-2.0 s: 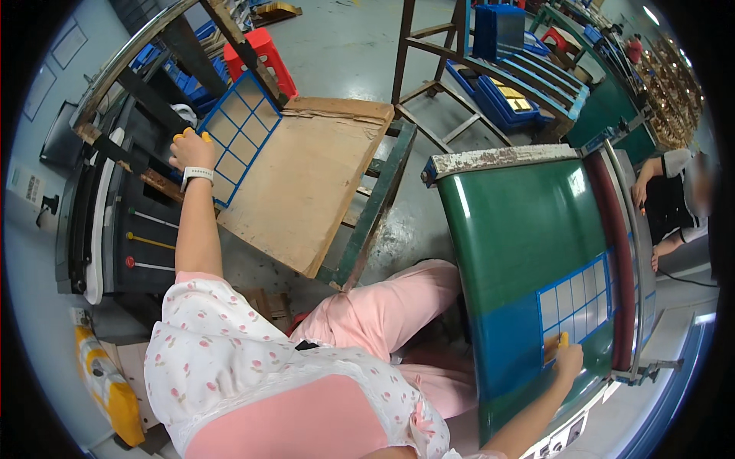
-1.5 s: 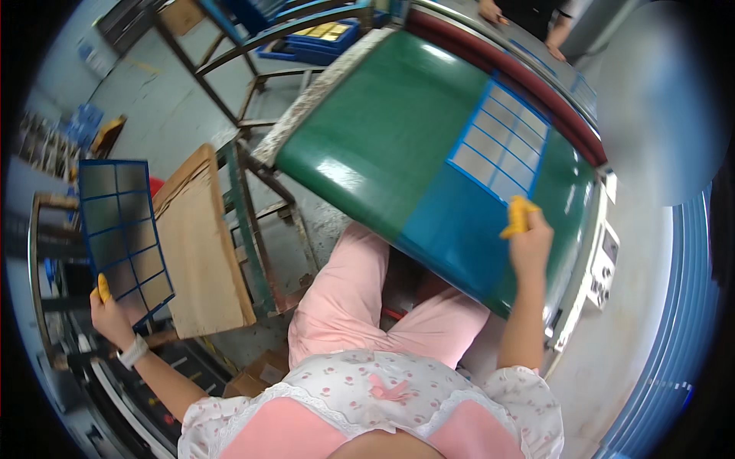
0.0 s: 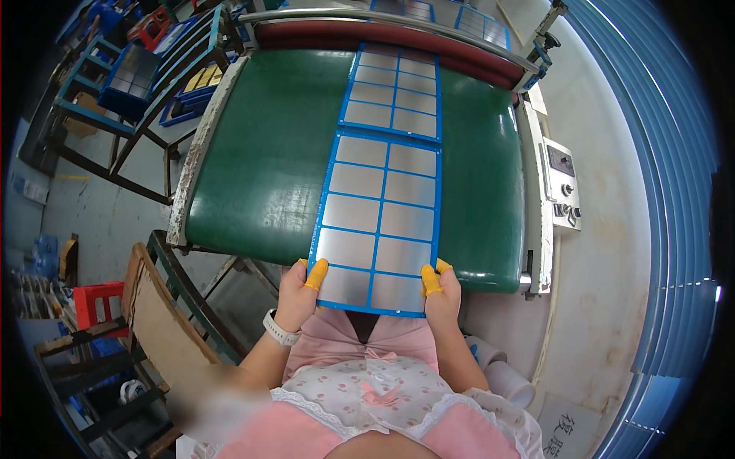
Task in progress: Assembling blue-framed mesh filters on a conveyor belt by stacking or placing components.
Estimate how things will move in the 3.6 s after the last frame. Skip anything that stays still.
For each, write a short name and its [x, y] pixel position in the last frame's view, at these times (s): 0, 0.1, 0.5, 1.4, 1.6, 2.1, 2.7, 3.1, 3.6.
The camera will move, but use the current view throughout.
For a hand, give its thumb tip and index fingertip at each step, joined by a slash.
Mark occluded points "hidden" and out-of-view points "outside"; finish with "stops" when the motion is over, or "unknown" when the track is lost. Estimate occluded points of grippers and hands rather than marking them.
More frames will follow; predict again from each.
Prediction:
blue-framed silver grid panel: [379, 218] [380, 214] [380, 202] [383, 178] [386, 173] [384, 157] [393, 129] stops
left hand: [325, 264]/[323, 278] [325, 259]/[322, 273] [325, 243]/[321, 261] [285, 251]/[285, 240] [284, 259]/[283, 248] [163, 332]/[156, 330] [190, 340]/[180, 337] [381, 272]/[382, 257] [362, 306]/[365, 295]
right hand: [428, 269]/[426, 262] [429, 261]/[432, 253] [425, 281]/[439, 262] [428, 246]/[435, 246] [429, 232]/[434, 229] [383, 205]/[391, 184] [357, 302]/[352, 287] [403, 338]/[405, 328] [435, 342]/[440, 332]

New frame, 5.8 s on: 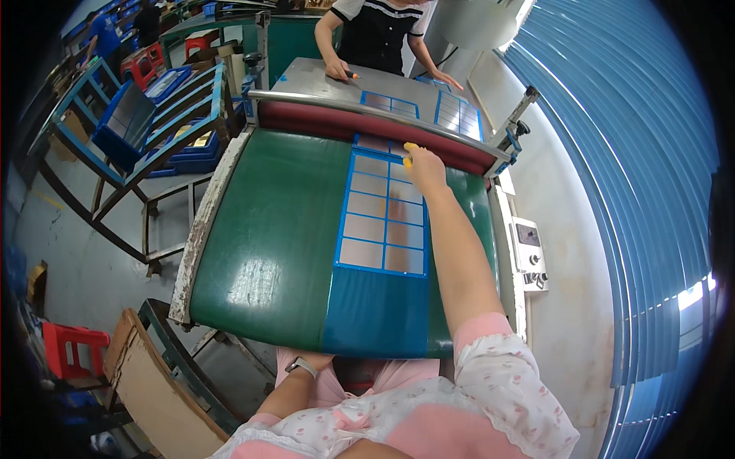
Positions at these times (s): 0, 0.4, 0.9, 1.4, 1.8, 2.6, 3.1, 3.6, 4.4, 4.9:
orange and black utility knife: [348, 75] [348, 75] [348, 75] [348, 75] [348, 75] [401, 72] [452, 305] [472, 336] [467, 291] [467, 291]
blue-framed silver grid panel: [457, 116] [457, 116] [457, 116] [457, 116] [457, 116] [457, 116] [457, 116] [457, 116] [457, 116] [342, 96]
right hand: [409, 159]/[409, 148] [384, 142]/[391, 142] [365, 137]/[381, 127] [370, 108]/[375, 103] [386, 93]/[384, 85] [437, 51]/[427, 44] [476, 271]/[451, 275] [481, 321]/[469, 312] [481, 282]/[489, 274] [450, 254]/[443, 253]

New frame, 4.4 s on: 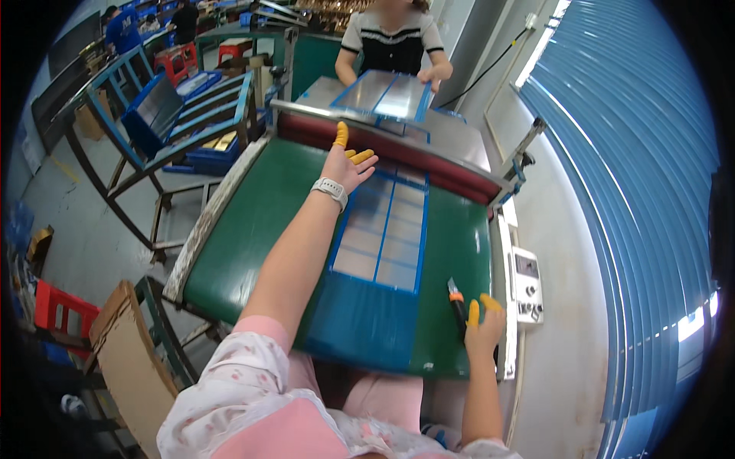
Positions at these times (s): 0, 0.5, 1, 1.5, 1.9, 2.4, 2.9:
blue-framed silver grid panel: [385, 95] [370, 113] [221, 261] [242, 299] [197, 286] [187, 297] [197, 291]
left hand: [344, 126]/[361, 150] [336, 135]/[342, 130] [199, 325]/[194, 305] [224, 339]/[227, 329] [205, 301]/[207, 277] [218, 287]/[192, 253] [242, 281]/[219, 248]
right hand: [476, 305]/[485, 299] [447, 274]/[441, 273] [329, 317]/[304, 320] [305, 329]/[304, 331] [235, 277]/[242, 279] [225, 299]/[234, 314] [266, 339]/[281, 335]

